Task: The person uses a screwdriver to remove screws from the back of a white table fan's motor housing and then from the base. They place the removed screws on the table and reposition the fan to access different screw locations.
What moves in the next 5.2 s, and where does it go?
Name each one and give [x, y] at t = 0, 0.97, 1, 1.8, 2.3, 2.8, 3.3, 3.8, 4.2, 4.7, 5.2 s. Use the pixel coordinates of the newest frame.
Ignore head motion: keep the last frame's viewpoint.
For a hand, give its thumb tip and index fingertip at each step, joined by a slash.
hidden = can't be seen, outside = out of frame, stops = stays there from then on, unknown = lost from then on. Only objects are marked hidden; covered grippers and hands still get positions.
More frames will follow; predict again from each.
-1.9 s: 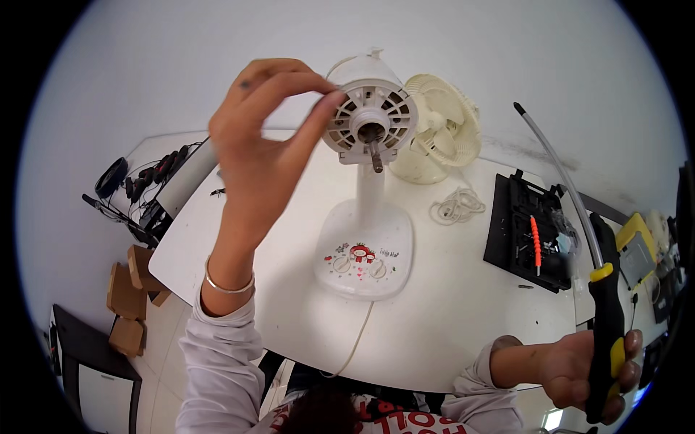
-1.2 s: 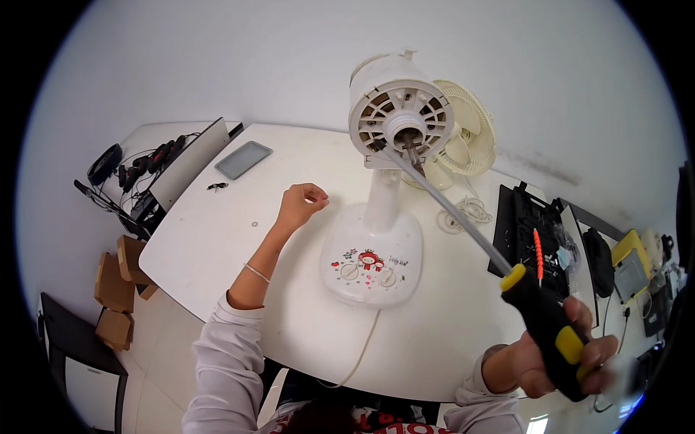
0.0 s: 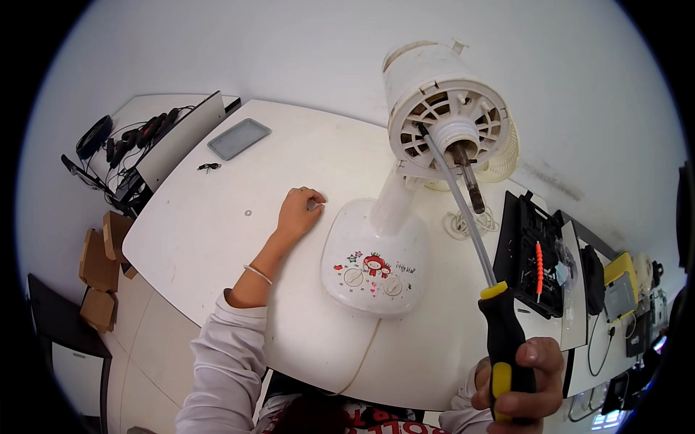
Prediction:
black and yellow screwdriver: [494, 291] [469, 298] [470, 296] [486, 395] [455, 294] [475, 321] [473, 310] [476, 309] [473, 309] [460, 299] [465, 293]
left hand: [320, 207]/[321, 200] [405, 158]/[409, 87] [408, 159]/[419, 93] [488, 304]/[509, 295] [478, 400]/[484, 380] [494, 402]/[504, 379] [491, 384]/[505, 370] [488, 384]/[513, 357] [480, 365]/[494, 370] [458, 384]/[485, 356] [476, 353]/[505, 346]
right hand: [459, 387]/[478, 429] [433, 433]/outside outside outside outside outside outside outside outside outside outside

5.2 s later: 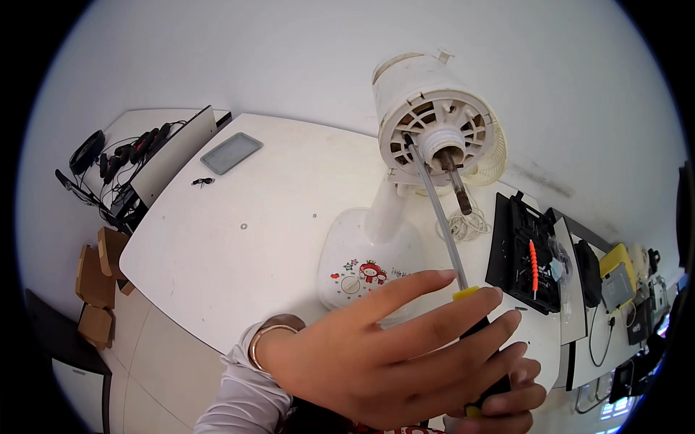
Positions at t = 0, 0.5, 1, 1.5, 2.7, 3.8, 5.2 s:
black and yellow screwdriver: [466, 293] [459, 288] [452, 288] [454, 287] [458, 299] [455, 302] [489, 327]
left hand: [479, 348]/[507, 340] [476, 345]/[502, 345] [476, 341]/[483, 348] [461, 343]/[476, 344] [397, 191]/[410, 151] [407, 187]/[410, 145] [400, 170]/[422, 141]
right hand: outside outside [431, 414]/outside [426, 405]/outside [435, 407]/outside [429, 410]/outside outside

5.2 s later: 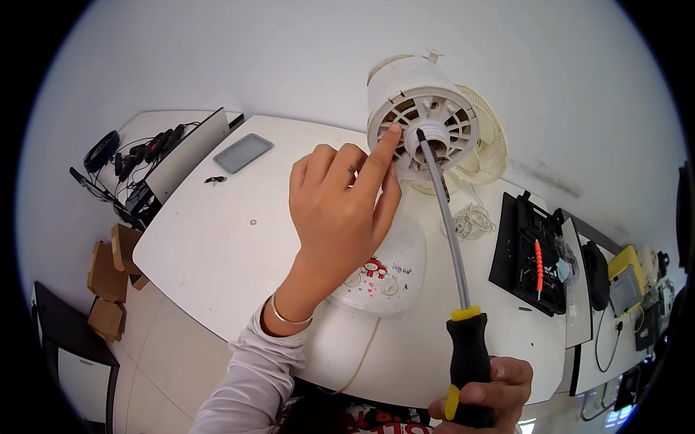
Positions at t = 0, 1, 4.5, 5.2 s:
black and yellow screwdriver: [466, 314] [480, 313] [615, 334] [608, 327]
left hand: [379, 165]/[396, 137] [374, 168]/[382, 138] [390, 124]/[379, 128] [385, 126]/[380, 125]
right hand: [424, 433]/outside [435, 429]/outside [575, 421]/outside [570, 422]/outside

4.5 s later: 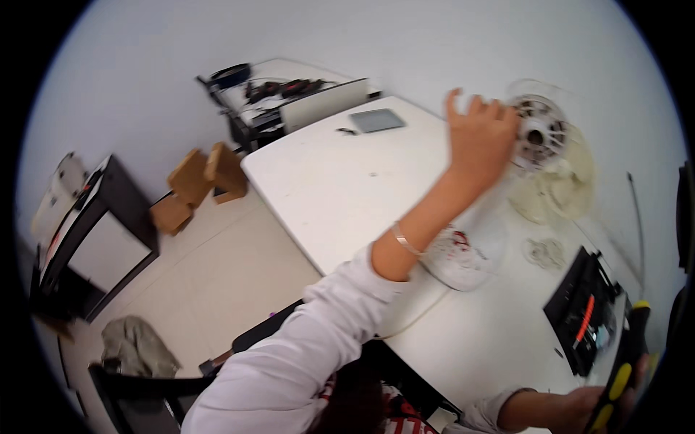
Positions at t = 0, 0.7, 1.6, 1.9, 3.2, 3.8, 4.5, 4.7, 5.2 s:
black and yellow screwdriver: [641, 306] [635, 308] [642, 314] [639, 315] [629, 274] [606, 283] [600, 268] [589, 260] [574, 245]
small metal screw: hidden [515, 123] [507, 118] [408, 140] [429, 191] hidden hidden hidden [433, 187]
left hand: [511, 123]/[504, 123] [508, 121]/[505, 119] [501, 121]/[497, 120] [405, 143]/[401, 142] [422, 196]/[422, 194] [517, 168]/[515, 109] [524, 177]/[541, 147] [523, 170]/[539, 145] [524, 176]/[540, 150]

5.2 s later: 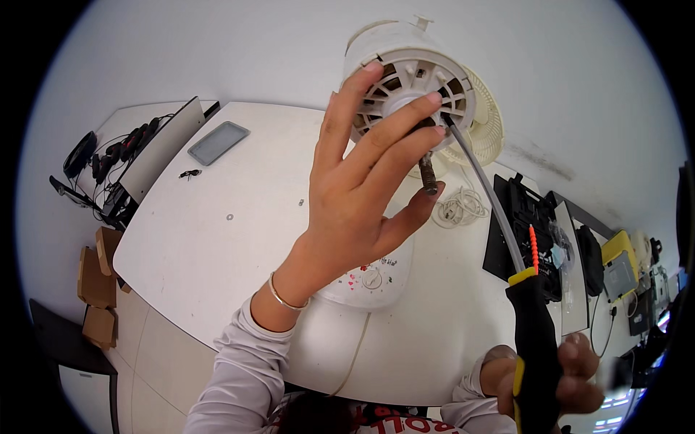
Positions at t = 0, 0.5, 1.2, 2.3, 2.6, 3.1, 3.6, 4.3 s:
black and yellow screwdriver: [523, 277] [511, 278] [533, 261] [563, 336] [563, 333] [530, 228] [523, 284] [524, 229]
white table fan with cartoon base: [393, 195] [393, 195] [393, 195] [359, 203] [364, 205] [380, 196] [385, 136] [385, 136]
left hand: [415, 178]/[434, 138] [414, 177]/[441, 140] [437, 177]/[443, 145] [561, 281]/[537, 295] [560, 276]/[535, 294] [542, 299]/[541, 299] [481, 268]/[495, 243] [420, 108]/[422, 79]
right hand: [488, 410]/outside [481, 406]/[520, 426] [513, 399]/outside [341, 364]/[336, 294] [329, 363]/[321, 301] [421, 351]/[470, 291] [510, 389]/[565, 401] [525, 361]/[570, 374]

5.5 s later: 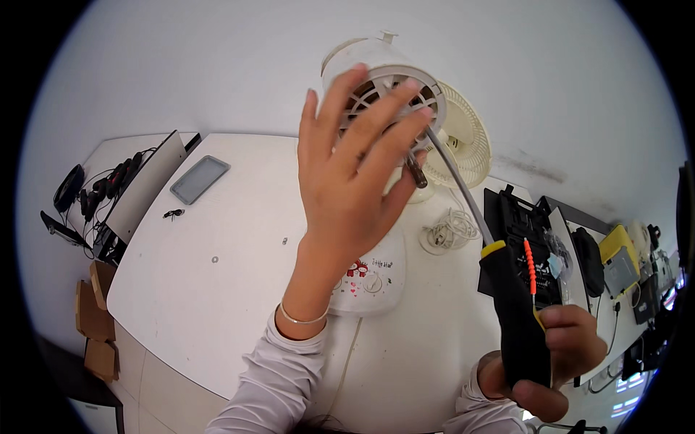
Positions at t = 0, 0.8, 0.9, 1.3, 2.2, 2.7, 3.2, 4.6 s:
left hand: [407, 152]/[426, 120] [474, 230]/[495, 215] [476, 231]/[497, 213] [473, 233]/[495, 217] [474, 237]/[500, 222] [477, 236]/[499, 226] [497, 288]/[529, 267] [507, 326]/[522, 318]
right hand: [483, 379]/[520, 393] [476, 383]/[512, 398] [480, 395]/[511, 405] [481, 389]/[521, 404] [468, 371]/[525, 428] [492, 398]/[538, 421] [474, 389]/[554, 410] [466, 402]/[511, 418]

